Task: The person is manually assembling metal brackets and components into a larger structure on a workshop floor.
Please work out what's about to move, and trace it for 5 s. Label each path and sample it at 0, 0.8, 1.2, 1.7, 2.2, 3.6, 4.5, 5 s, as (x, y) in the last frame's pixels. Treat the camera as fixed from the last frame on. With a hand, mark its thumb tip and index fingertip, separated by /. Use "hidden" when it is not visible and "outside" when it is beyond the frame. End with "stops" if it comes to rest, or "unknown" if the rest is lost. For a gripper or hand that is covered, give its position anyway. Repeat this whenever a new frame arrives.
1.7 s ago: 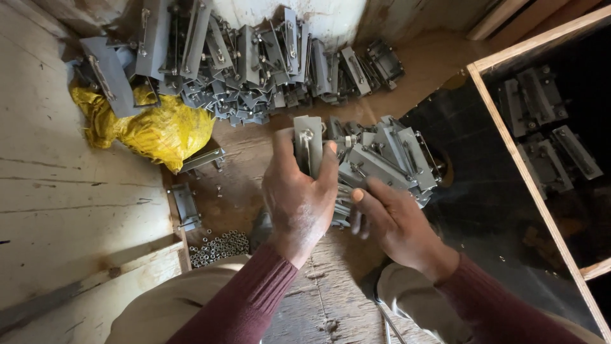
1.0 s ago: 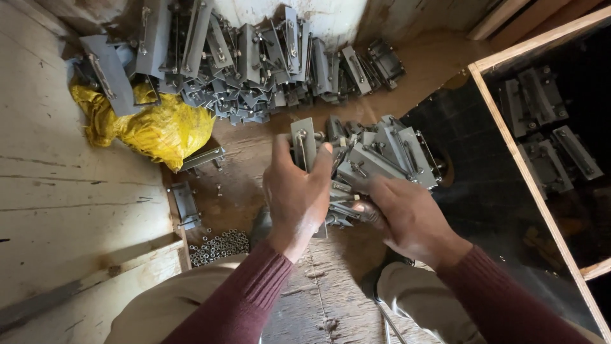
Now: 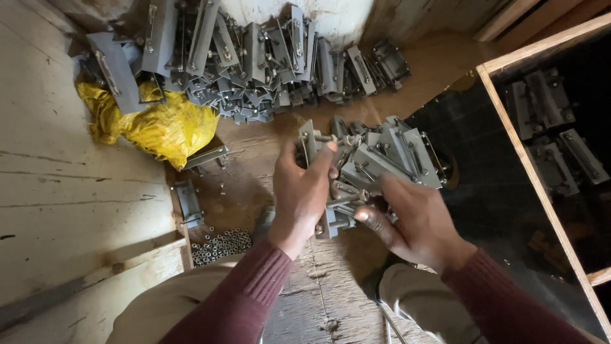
grey metal angle bracket with bolts: (319, 182) (322, 210) (325, 219) (331, 223) (325, 191) (410, 155) hidden hidden
grey metal angle bracket with bolts: (205, 158) (205, 158) (205, 158) (205, 158) (205, 158) (205, 158) (205, 158) (211, 169)
left hand: (332, 147)/(321, 144) (350, 177)/(340, 184) (352, 184)/(346, 194) (355, 197)/(351, 211) (352, 177)/(325, 175) (357, 175)/(360, 187) unknown
right hand: (360, 212)/(366, 200) (352, 221)/(364, 225) (347, 216)/(371, 230) (355, 213)/(376, 233) (356, 205)/(372, 227) (402, 168)/(440, 139) (250, 177)/(251, 163) (224, 168)/(224, 167)

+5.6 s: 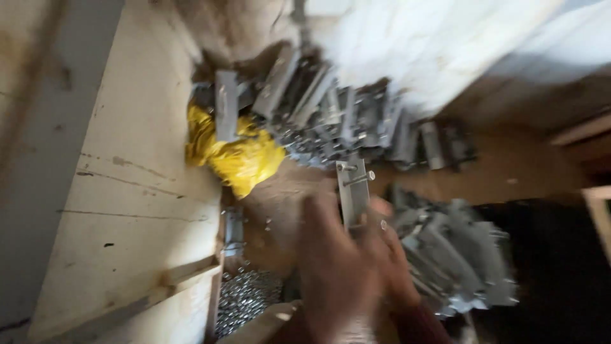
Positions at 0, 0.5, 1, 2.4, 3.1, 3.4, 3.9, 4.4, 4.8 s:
grey metal angle bracket with bolts: (354, 194) (485, 275) (497, 279) (478, 276) (477, 270) (472, 269) (434, 243) stops
left hand: (374, 202)/(335, 192) (450, 218)/(475, 224) (502, 243)/(468, 218) (469, 221)/(459, 218) (454, 216)/(474, 237) (476, 219)/(451, 214) (400, 194)/(426, 213) (403, 192)/(433, 217) (402, 195)/(429, 213)
right hand: (365, 221)/(355, 238) (507, 284)/(467, 261) (526, 278)/(536, 255) (509, 260)/(488, 265) (497, 260)/(484, 269) (497, 257)/(485, 269) (450, 286)/(457, 273) (455, 278)/(454, 276) (447, 290)/(454, 277)

